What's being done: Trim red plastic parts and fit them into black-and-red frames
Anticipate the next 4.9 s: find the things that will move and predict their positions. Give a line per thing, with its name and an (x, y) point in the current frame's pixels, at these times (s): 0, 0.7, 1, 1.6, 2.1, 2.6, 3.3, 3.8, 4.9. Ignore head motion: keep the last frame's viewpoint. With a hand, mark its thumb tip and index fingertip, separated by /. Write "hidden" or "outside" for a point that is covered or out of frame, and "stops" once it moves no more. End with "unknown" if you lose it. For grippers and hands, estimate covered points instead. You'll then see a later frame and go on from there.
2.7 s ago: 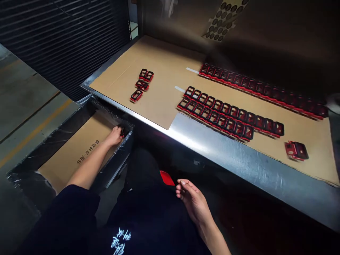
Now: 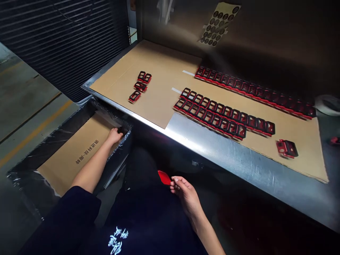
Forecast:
black-and-red plastic frame: (241, 132) (241, 132) (241, 132) (243, 131) (190, 175) (201, 198) (188, 196) stops
black-and-red plastic frame: (233, 129) (233, 129) (233, 129) (235, 127) (212, 154) (183, 188) (174, 195) (171, 194) (175, 196)
left hand: (123, 131)/(122, 129) (126, 130)/(124, 129) (135, 137)/(134, 130) (162, 161)/(163, 153) (198, 172)/(193, 164) (195, 188)/(197, 179) (192, 213)/(187, 188) (183, 204)/(190, 190) (188, 210)/(197, 183)
right hand: (174, 177)/(171, 178) (224, 168)/(219, 166) (304, 151)/(299, 143) (238, 135)/(240, 130) (189, 195)/(188, 186) (194, 211)/(211, 183) (220, 217)/(210, 199) (211, 206)/(198, 206) (197, 215)/(196, 212)

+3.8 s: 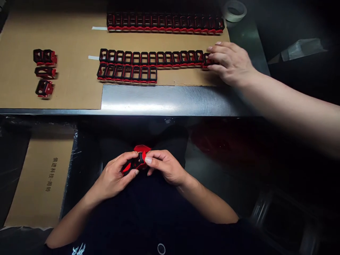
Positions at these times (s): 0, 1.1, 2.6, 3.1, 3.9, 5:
black-and-red plastic frame: (141, 159) (136, 160) (147, 164) (145, 161) (140, 163) (138, 164)
left hand: (136, 169)/(138, 154) (138, 172)/(132, 147) (147, 178)/(132, 143) (143, 171)/(139, 141) (140, 170)/(139, 148) (141, 178)/(135, 153)
right hand: (146, 158)/(142, 164) (142, 172)/(138, 171) (151, 163)/(140, 159) (144, 160)/(144, 156) (139, 175)/(138, 165) (142, 164)/(143, 166)

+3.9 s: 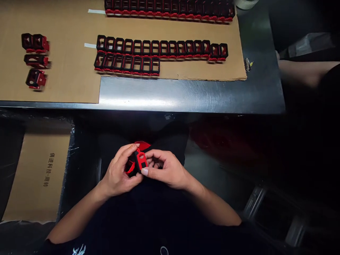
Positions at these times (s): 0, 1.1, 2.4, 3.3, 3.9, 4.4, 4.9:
black-and-red plastic frame: (141, 161) (138, 162) (136, 161) (136, 160) (123, 160) (87, 142) (66, 132)
black-and-red plastic frame: (130, 167) (127, 167) (123, 171) (118, 163) (113, 169) (84, 158) (60, 149)
left hand: (140, 167)/(139, 145) (141, 176)/(136, 151) (133, 169)/(117, 153) (140, 172)/(118, 137) (127, 168)/(111, 142) unknown
right hand: (140, 174)/(139, 163) (143, 162)/(144, 164) (138, 172)/(138, 159) (144, 159)/(133, 157) (127, 158)/(120, 155) (128, 151)/(130, 148) (130, 147)/(133, 145)

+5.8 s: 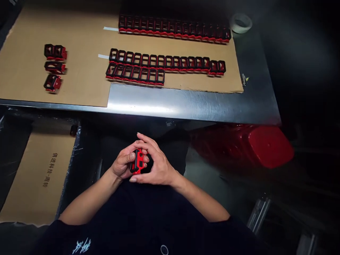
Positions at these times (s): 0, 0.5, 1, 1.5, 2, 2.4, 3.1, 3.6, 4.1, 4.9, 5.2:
black-and-red plastic frame: (138, 161) (143, 163) (142, 160) (141, 160) (138, 157) (138, 159) (140, 161) (144, 165) (146, 161) (145, 161) (138, 165)
left hand: (135, 154)/(142, 144) (141, 164)/(147, 150) (141, 162)/(143, 141) (140, 169)/(142, 146) (142, 170)/(136, 142) (140, 171)/(135, 147) (140, 170)/(130, 164) (145, 172)/(131, 156) (152, 173)/(130, 140) (145, 171)/(137, 141) (142, 175)/(140, 149)
right hand: (130, 182)/(134, 144) (142, 170)/(138, 144) (140, 178)/(143, 137) (148, 163)/(144, 162) (139, 171)/(140, 168) (145, 168)/(141, 165) (140, 169)/(140, 158) (148, 164)/(141, 158) (149, 159)/(139, 159) (145, 158)/(143, 157) (147, 155)/(144, 157)

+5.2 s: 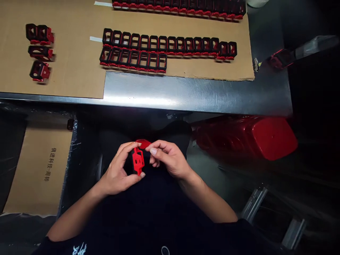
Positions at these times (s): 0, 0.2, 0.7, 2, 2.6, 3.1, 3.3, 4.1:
black-and-red plastic frame: (138, 161) (137, 165) (139, 171) (137, 173) (133, 167) (137, 169) (136, 166) hidden
left hand: (143, 170)/(140, 144) (144, 177)/(137, 146) (141, 170)/(140, 155) (140, 171)/(137, 157) (141, 178)/(130, 148) (144, 177)/(136, 149) (144, 178)/(135, 148) (43, 143)/(42, 127)
right hand: (147, 150)/(145, 152) (144, 160)/(141, 157) (143, 165)/(138, 166) (142, 167)/(137, 170) (149, 156)/(143, 152) (139, 159)/(138, 162) (140, 150)/(144, 162) (142, 150)/(142, 152)

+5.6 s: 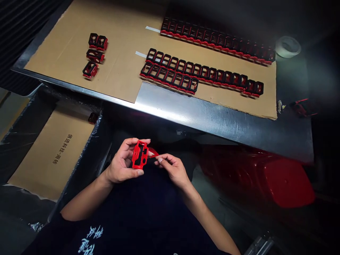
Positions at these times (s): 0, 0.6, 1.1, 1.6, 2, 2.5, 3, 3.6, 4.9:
black-and-red plastic frame: (140, 155) (107, 143) (84, 118) (89, 116) stops
black-and-red plastic frame: (193, 86) (193, 86) (193, 86) (193, 86) (198, 87) (163, 129) (166, 157) (168, 162) (162, 167)
black-and-red plastic frame: (185, 83) (185, 83) (185, 83) (185, 83) (191, 85) (174, 119) (154, 157) (150, 163) (145, 170)
left hand: (143, 174)/(140, 142) (110, 151)/(106, 130) (87, 116)/(84, 118) unknown
right hand: (157, 157)/(155, 159) (155, 156)/(153, 158) (158, 156)/(155, 157) (215, 127)/(208, 132) (205, 91)/(206, 80) (171, 137)/(171, 135) (162, 175)/(175, 140) (168, 173)/(176, 146) (181, 163)/(170, 166)

